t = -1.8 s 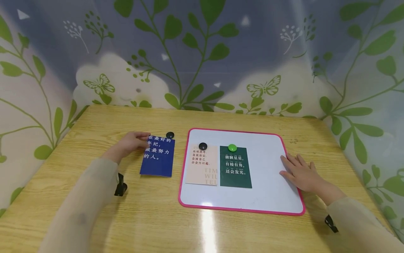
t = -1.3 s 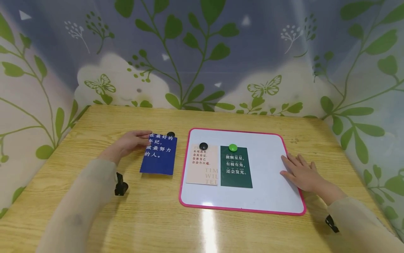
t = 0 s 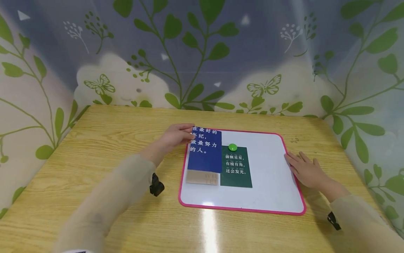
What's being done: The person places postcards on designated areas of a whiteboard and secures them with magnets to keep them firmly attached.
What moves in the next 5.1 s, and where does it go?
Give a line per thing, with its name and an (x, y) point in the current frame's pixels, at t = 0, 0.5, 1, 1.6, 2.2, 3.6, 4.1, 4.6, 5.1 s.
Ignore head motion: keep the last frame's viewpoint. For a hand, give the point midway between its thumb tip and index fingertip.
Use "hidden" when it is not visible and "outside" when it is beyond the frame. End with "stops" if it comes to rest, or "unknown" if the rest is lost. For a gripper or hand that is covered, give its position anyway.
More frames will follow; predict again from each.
blue postcard with white text: (205, 150) (231, 154) (250, 161) (258, 164) (265, 165) stops
left hand: (195, 130) (218, 134) (237, 139) (243, 143) (248, 145) (248, 135) (222, 123) (188, 122) (174, 130)

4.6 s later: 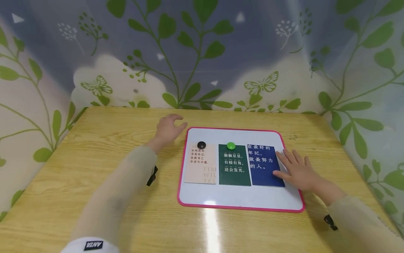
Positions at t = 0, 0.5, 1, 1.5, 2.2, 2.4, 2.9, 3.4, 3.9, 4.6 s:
round black magnet: (168, 135) (168, 135) (168, 134) (168, 134) (165, 135) (167, 134) (178, 131) (205, 128) (231, 131) (247, 135)
left hand: (186, 121) (172, 129) (171, 133) (170, 134) (169, 135) (169, 134) (180, 132) (206, 130) (230, 132) (246, 135)
right hand: (271, 161) (269, 164) (268, 169) (269, 169) unknown

